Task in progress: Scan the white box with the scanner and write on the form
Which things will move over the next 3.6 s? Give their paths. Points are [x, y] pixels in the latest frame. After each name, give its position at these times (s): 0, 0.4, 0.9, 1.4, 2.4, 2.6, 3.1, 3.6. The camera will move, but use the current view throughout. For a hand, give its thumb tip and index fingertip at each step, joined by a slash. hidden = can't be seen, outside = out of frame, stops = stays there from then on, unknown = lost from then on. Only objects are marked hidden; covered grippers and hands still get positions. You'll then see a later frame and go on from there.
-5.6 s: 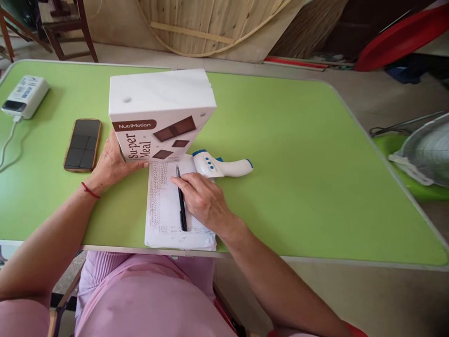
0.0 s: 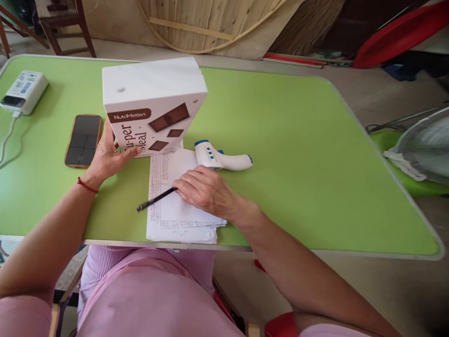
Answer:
black pen: [161, 196] [215, 188] [207, 191] [203, 192] [205, 192] [207, 191] stops
left hand: [145, 152]/[131, 117] [145, 153]/[134, 130] [143, 153]/[133, 130] stops

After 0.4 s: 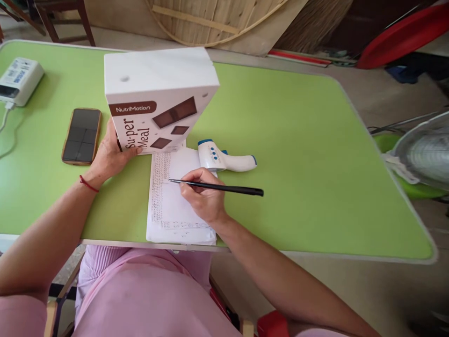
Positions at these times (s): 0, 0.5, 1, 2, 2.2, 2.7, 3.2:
black pen: [217, 187] [208, 190] [204, 192] [206, 191] [208, 191] [210, 190] [212, 191]

